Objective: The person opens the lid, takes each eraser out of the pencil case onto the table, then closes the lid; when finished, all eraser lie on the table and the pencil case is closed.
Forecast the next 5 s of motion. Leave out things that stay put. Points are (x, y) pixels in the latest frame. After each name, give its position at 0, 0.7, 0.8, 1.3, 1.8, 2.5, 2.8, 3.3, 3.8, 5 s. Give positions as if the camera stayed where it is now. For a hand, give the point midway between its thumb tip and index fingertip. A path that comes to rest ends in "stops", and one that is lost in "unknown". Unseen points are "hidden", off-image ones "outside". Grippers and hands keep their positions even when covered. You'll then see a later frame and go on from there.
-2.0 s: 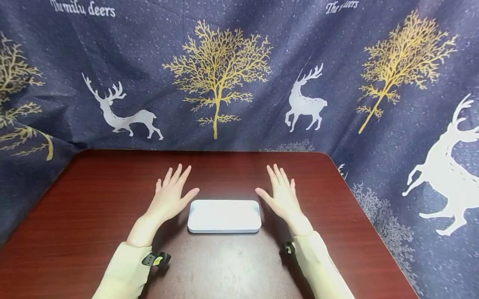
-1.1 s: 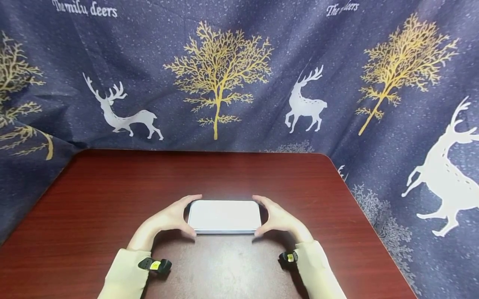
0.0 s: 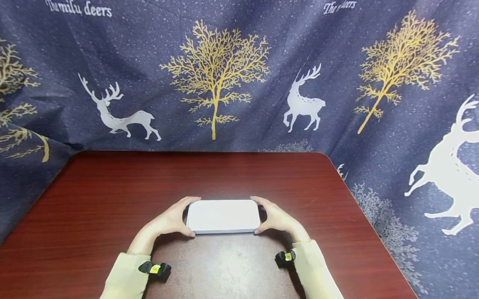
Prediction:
pale blue hinged pencil case: (223, 216) (224, 215) (224, 214) (224, 215) (223, 215) (224, 214) (224, 215) (224, 213) (223, 206) (223, 204)
left hand: (195, 218) (198, 216) (198, 216) (198, 216) (198, 216) (196, 213) (195, 214) (191, 200) (190, 184) (191, 193)

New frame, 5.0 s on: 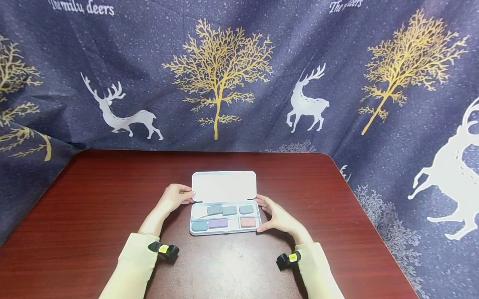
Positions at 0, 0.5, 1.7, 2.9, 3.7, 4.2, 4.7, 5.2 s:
small white eraser: (199, 213) (199, 213) (201, 212) (202, 212) (190, 203) (181, 209) stops
left hand: (193, 193) (187, 190) (204, 212) (204, 214) (192, 204) (183, 209) stops

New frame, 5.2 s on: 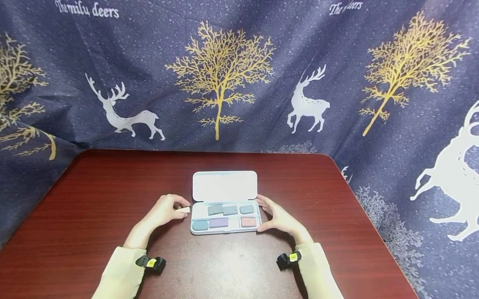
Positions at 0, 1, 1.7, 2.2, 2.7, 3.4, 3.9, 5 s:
grey-green rectangular eraser: (216, 210) (216, 210) (215, 209) (215, 212) (215, 212) (216, 212) (216, 211) (191, 198)
left hand: (186, 211) (213, 210) (214, 212) (215, 214) (214, 214) (215, 211) (215, 211) (190, 198)

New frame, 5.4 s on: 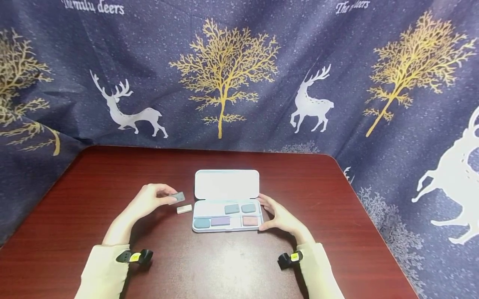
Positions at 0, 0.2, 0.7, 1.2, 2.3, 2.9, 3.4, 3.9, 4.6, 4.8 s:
grey-green rectangular eraser: (177, 198) (170, 205) (166, 211) (168, 210) stops
left hand: (174, 198) (168, 204) (164, 212) (167, 210) (168, 205) (195, 197) (223, 206) (233, 209) stops

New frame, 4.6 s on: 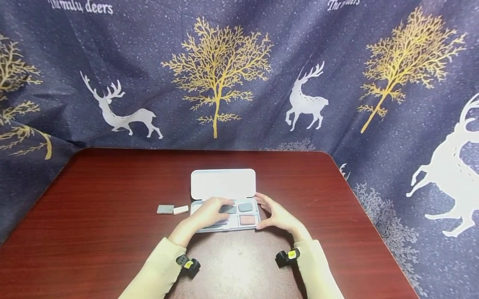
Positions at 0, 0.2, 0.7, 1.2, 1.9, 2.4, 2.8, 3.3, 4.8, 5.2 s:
grey-blue rectangular eraser: (229, 208) (230, 210) (230, 210) (230, 210) (231, 210) (230, 209) (213, 203) (171, 197) (149, 210) (149, 210)
left hand: (230, 211) (229, 209) (229, 210) (230, 210) (230, 210) (228, 209) (211, 203) (168, 197) (147, 209) (148, 209)

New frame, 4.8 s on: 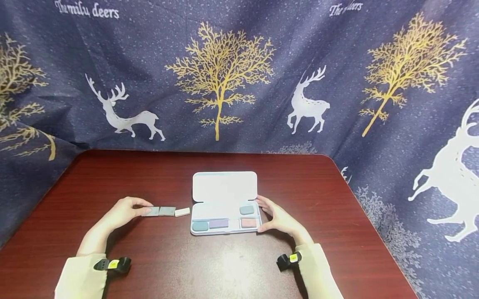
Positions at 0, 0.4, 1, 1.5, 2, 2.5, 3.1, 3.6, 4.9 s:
left hand: (149, 211) (150, 210) (149, 208) (171, 200) (216, 207) (242, 210) (250, 213) stops

